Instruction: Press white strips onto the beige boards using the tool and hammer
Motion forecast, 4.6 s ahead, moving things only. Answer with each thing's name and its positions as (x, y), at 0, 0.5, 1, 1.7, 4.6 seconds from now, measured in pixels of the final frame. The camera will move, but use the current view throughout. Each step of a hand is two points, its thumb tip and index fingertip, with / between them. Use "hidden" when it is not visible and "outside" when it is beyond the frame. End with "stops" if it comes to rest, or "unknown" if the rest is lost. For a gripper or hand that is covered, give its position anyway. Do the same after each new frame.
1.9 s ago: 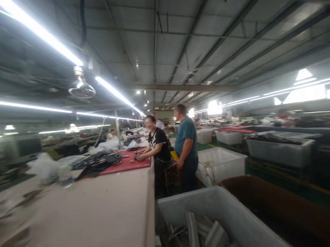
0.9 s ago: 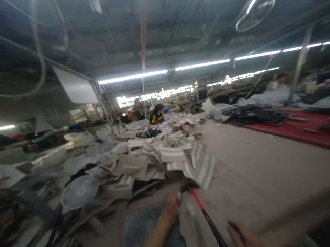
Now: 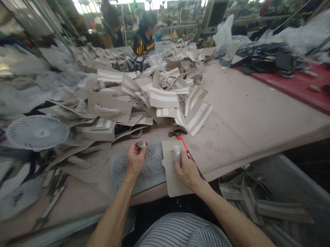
red and black claw hammer: (188, 152) (188, 152) (188, 152) (186, 151) (200, 153)
metal punch tool with white wrap: (142, 145) (148, 144) (150, 145) (155, 147) (129, 137)
beige board with white strips: (176, 168) (162, 173) (161, 172) (163, 173) (162, 156)
left hand: (148, 146)/(143, 143) (152, 144)/(150, 141) (154, 146)/(153, 143) (158, 149)/(158, 145) (136, 137)/(133, 134)
right hand: (177, 160)/(178, 150) (159, 169)/(160, 152) (160, 172)/(157, 162) (183, 154)/(186, 147) (160, 156)/(162, 153)

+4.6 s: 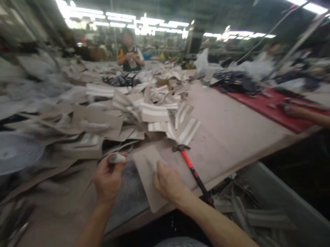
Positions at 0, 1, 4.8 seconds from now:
red and black claw hammer: (193, 170) (183, 162) (180, 168)
metal punch tool with white wrap: (117, 158) (135, 163) (99, 202)
beige board with white strips: (154, 177) (147, 191) hidden
left hand: (125, 158)/(122, 154) (138, 163)/(138, 160) (103, 199)/(105, 194)
right hand: (152, 178)/(154, 173) (176, 167)/(179, 161) (106, 199)/(104, 195)

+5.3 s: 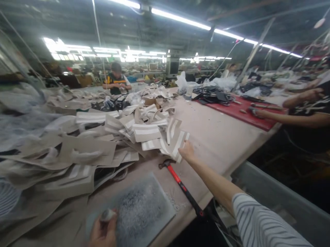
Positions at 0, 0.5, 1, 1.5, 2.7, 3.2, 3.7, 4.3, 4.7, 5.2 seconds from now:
red and black claw hammer: (182, 186) (182, 186) (182, 186) (182, 186) (166, 157) (163, 180) (184, 182) stops
metal punch tool with white wrap: (107, 216) (107, 212) (102, 213) (132, 182) (139, 182) (139, 183) (138, 184) (123, 177) (136, 187) (139, 191)
beige board with white strips: (179, 145) (181, 133) (150, 211) (150, 212) (151, 213) (151, 213) (151, 213) (157, 218) (154, 224) (155, 224)
left hand: (115, 211)/(112, 209) (115, 210)/(111, 209) (110, 208)/(105, 208) (137, 181)/(134, 178) (141, 186)/(142, 181) (140, 187)/(142, 181) (142, 187)/(141, 181) (130, 177)/(123, 173) (141, 189)/(140, 184) (143, 193)/(141, 188)
right hand: (179, 146)/(182, 141) (185, 126)/(186, 130) (161, 214)/(151, 213) (172, 198)/(160, 190) (166, 167)/(170, 172) (166, 180)/(171, 184) (169, 195)/(157, 185) (145, 204)/(146, 191) (145, 212)/(145, 200) (146, 210)/(147, 209)

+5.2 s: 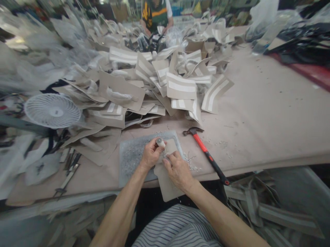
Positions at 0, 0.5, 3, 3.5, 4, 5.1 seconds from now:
metal punch tool with white wrap: (161, 143) (161, 144) hidden (146, 150) (146, 150) (153, 138)
beige board with white strips: (170, 172) (172, 172) (167, 152) hidden hidden hidden
beige board with white strips: (196, 113) (196, 113) (196, 113) (196, 113) (201, 118) (165, 168)
right hand: (164, 159)/(165, 159) (166, 161)/(166, 156) (169, 140)/(171, 123) (168, 134)/(169, 124) (210, 118)/(206, 123) (205, 162)/(207, 157)

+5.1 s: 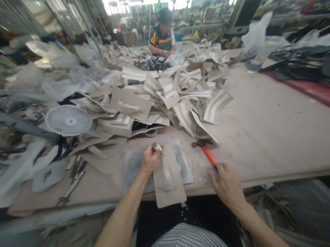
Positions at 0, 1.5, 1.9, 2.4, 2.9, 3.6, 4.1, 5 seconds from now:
red and black claw hammer: (214, 162) (197, 153) (210, 165) (210, 165) (210, 165) (208, 160) (208, 156) (210, 165)
metal punch tool with white wrap: (157, 148) (162, 150) (161, 150) (153, 141) (163, 150) (168, 153) (168, 154) (169, 156)
beige board with white strips: (169, 178) (169, 178) (169, 182) (177, 181) (173, 182) (175, 185) stops
left hand: (161, 149)/(160, 146) (164, 153)/(166, 150) (166, 154)/(164, 148) (159, 144)/(154, 139) (168, 153)/(168, 150) (170, 156)/(171, 153) (170, 158)/(172, 155) (171, 159)/(172, 156)
right hand: (209, 173)/(211, 168) (199, 158)/(201, 164) (175, 179)/(167, 172) (172, 164)/(174, 157) (167, 169)/(169, 162) (197, 168)/(198, 161) (206, 161)/(208, 169) (206, 166)/(208, 166)

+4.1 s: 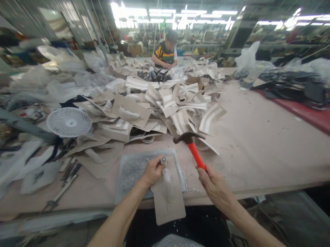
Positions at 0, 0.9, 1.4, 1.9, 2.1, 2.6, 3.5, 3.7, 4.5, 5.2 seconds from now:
red and black claw hammer: (200, 164) (202, 174) (208, 171) (208, 171) (208, 171) (208, 171) (208, 171) (208, 171) (208, 171) (207, 175)
metal punch tool with white wrap: (163, 161) (164, 163) (146, 154) (142, 165) (145, 164) (140, 162) (158, 154) (159, 155) stops
beige board with white strips: (207, 143) (207, 143) (207, 143) (207, 143) (198, 133) (183, 146) (163, 186) (163, 186) (168, 184) (169, 185)
left hand: (165, 165)/(167, 162) (166, 167)/(168, 163) (152, 153)/(150, 152) (149, 164)/(147, 162) (148, 165)/(145, 161) (145, 163)/(143, 160) (162, 155)/(161, 153) (163, 157)/(163, 154) stops

